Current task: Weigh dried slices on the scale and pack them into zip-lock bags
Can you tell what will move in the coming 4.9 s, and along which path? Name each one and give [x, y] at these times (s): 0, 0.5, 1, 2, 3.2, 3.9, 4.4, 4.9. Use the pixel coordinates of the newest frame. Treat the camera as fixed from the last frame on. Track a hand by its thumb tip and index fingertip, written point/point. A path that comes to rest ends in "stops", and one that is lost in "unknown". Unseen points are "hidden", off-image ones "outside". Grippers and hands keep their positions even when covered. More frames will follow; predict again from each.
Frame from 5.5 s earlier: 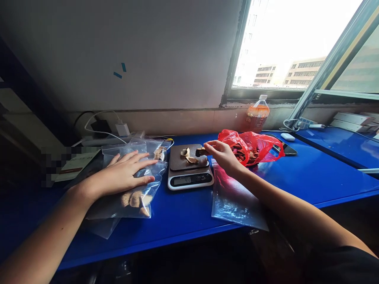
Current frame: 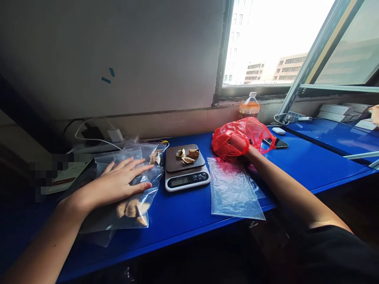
small dried slice: hidden hidden hidden [199, 148] [191, 159] stops

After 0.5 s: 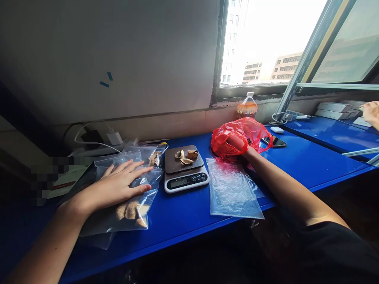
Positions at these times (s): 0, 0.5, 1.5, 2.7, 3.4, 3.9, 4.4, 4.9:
small dried slice: hidden hidden [197, 149] [190, 160] stops

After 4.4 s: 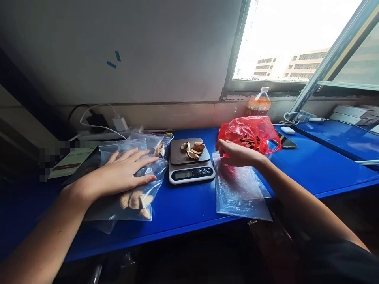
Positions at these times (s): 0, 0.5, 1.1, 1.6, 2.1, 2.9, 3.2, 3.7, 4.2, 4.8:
clear zip-lock bag: [240, 189] [241, 191] [199, 212] [210, 223] [206, 228] [213, 234] [204, 232] [199, 233] [186, 234] [184, 239]
left hand: [157, 177]/[158, 158] [158, 178]/[159, 159] [182, 170]/[187, 164] [180, 181]/[183, 174] [179, 181]/[184, 184] [180, 186]/[179, 192] [177, 182]/[179, 188] [174, 179]/[180, 183] [171, 186]/[177, 190] [175, 198]/[166, 202]
right hand: [224, 159]/[218, 154] [224, 159]/[219, 156] [190, 167]/[193, 175] [185, 178]/[188, 183] [190, 180]/[193, 181] [194, 186]/[191, 194] [189, 189]/[187, 193] [184, 182]/[182, 183] [188, 195]/[188, 190] [187, 197]/[189, 195]

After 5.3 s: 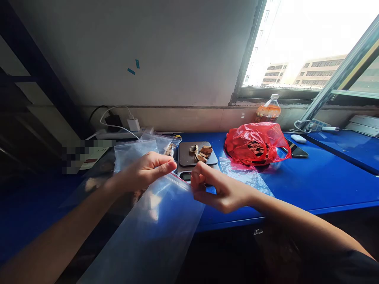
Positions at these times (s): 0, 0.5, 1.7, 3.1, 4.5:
clear zip-lock bag: [151, 235] [183, 216] [177, 224] [163, 223] [173, 221]
brown dried slice: [206, 151] [206, 151] [195, 173] [179, 220] [182, 223]
small dried slice: [204, 155] [204, 155] [204, 155] [204, 155] [189, 178]
left hand: [177, 164]/[158, 175] [181, 173]/[160, 183] [186, 172]/[174, 184] [182, 164]/[168, 179] [182, 164]/[167, 179]
right hand: [198, 197]/[200, 192] [211, 149]/[210, 142] [197, 180]/[193, 174] [196, 211]/[189, 212] [195, 179]/[190, 178]

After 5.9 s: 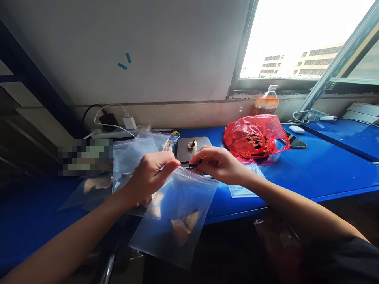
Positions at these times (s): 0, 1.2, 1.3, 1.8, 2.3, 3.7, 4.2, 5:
clear zip-lock bag: [175, 217] [172, 223] [172, 222] [173, 222] [175, 219] [176, 220] [177, 218] [171, 206]
curled dark-and-pale dried slice: [192, 146] [192, 146] [192, 145] [190, 149] [190, 166] [198, 177] [197, 172] [195, 166]
brown dried slice: [181, 231] [178, 239] [178, 238] [179, 236] [179, 235] [176, 234] [176, 235] [175, 224]
elongated pale dried slice: [194, 165] [189, 223] [188, 222] [189, 221] [188, 222] [187, 223] [188, 223] [185, 210]
small dried slice: [191, 220] [192, 234] [191, 233] [193, 231] [192, 231] [189, 232] [190, 230] [189, 218]
left hand: [178, 159]/[165, 176] [182, 165]/[168, 179] [183, 165]/[169, 179] [182, 164]/[169, 178] [185, 171]/[169, 183] [184, 177]/[169, 188] [184, 176]/[170, 186] [173, 155]/[162, 171]
right hand: [199, 169]/[191, 168] [192, 152]/[189, 141] [191, 150]/[189, 137] [197, 156]/[193, 157] [197, 184]/[198, 173] [209, 190]/[200, 167] unknown

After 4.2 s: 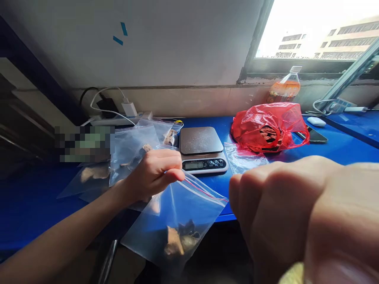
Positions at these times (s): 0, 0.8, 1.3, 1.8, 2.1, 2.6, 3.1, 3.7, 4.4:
clear zip-lock bag: [175, 221] [169, 205] [171, 205] [192, 180] [200, 176] [214, 218] [210, 220] [208, 215] [132, 131]
curled dark-and-pale dried slice: [200, 169] [198, 161] [177, 205] [197, 178] [202, 175] [218, 205] [217, 210] [216, 207] [146, 137]
brown dried slice: [174, 241] [173, 226] [173, 228] [204, 197] [210, 193] [227, 230] [224, 236] [226, 227] [153, 148]
elongated pale dried slice: [188, 231] [184, 212] hidden hidden hidden hidden hidden hidden hidden
small dried slice: [189, 242] [188, 222] [188, 224] [213, 188] [220, 183] [236, 218] [235, 227] hidden hidden
left hand: [184, 173]/[168, 182] [172, 147]/[161, 164] [176, 143]/[161, 163] [171, 137]/[172, 146] [172, 144]/[176, 132] [186, 166]/[195, 155] [192, 169]/[193, 174] [175, 170]/[167, 187] [79, 104]/[85, 112]

